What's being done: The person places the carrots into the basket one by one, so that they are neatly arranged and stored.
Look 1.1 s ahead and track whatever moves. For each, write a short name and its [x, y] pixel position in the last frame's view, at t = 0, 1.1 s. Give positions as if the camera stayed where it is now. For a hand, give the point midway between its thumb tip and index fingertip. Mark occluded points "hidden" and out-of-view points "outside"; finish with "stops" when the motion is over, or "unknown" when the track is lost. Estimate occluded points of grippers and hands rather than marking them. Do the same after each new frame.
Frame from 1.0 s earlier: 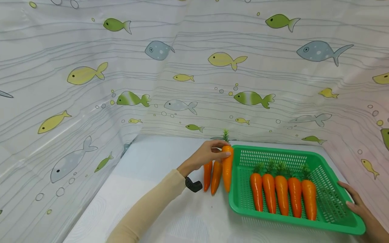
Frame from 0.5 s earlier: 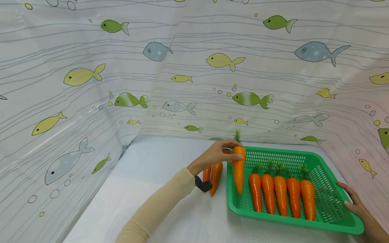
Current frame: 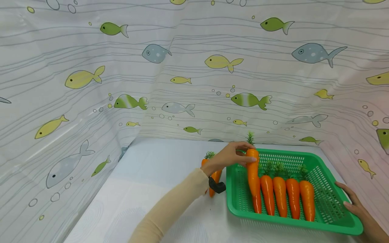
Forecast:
orange toy carrot: [253, 171] [291, 186]
left hand: [252, 156] [290, 171]

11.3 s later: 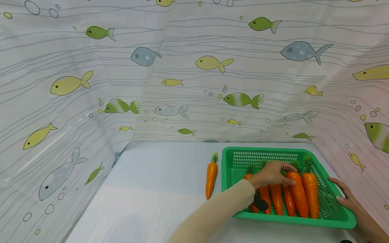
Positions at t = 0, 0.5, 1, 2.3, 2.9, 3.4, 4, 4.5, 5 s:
orange toy carrot: [211, 179] [211, 179] [211, 179] [211, 179] [211, 179] [205, 181] [205, 181] [205, 183] [201, 176]
left hand: [295, 179] [289, 173] [266, 160] [204, 159] [204, 164] [210, 167] [213, 169] [212, 170] [208, 162]

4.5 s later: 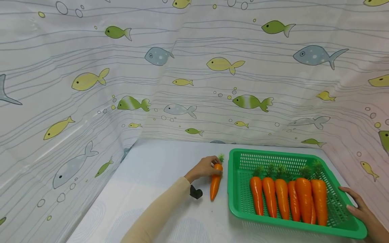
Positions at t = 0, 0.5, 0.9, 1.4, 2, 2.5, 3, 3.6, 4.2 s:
orange toy carrot: [216, 181] [214, 174] [213, 168] [216, 167] [224, 166] [237, 169] [252, 173] [269, 180] [285, 186]
left hand: [219, 170] [214, 162] [213, 157] [215, 154] [224, 154] [237, 155] [250, 157] [266, 164] [281, 171]

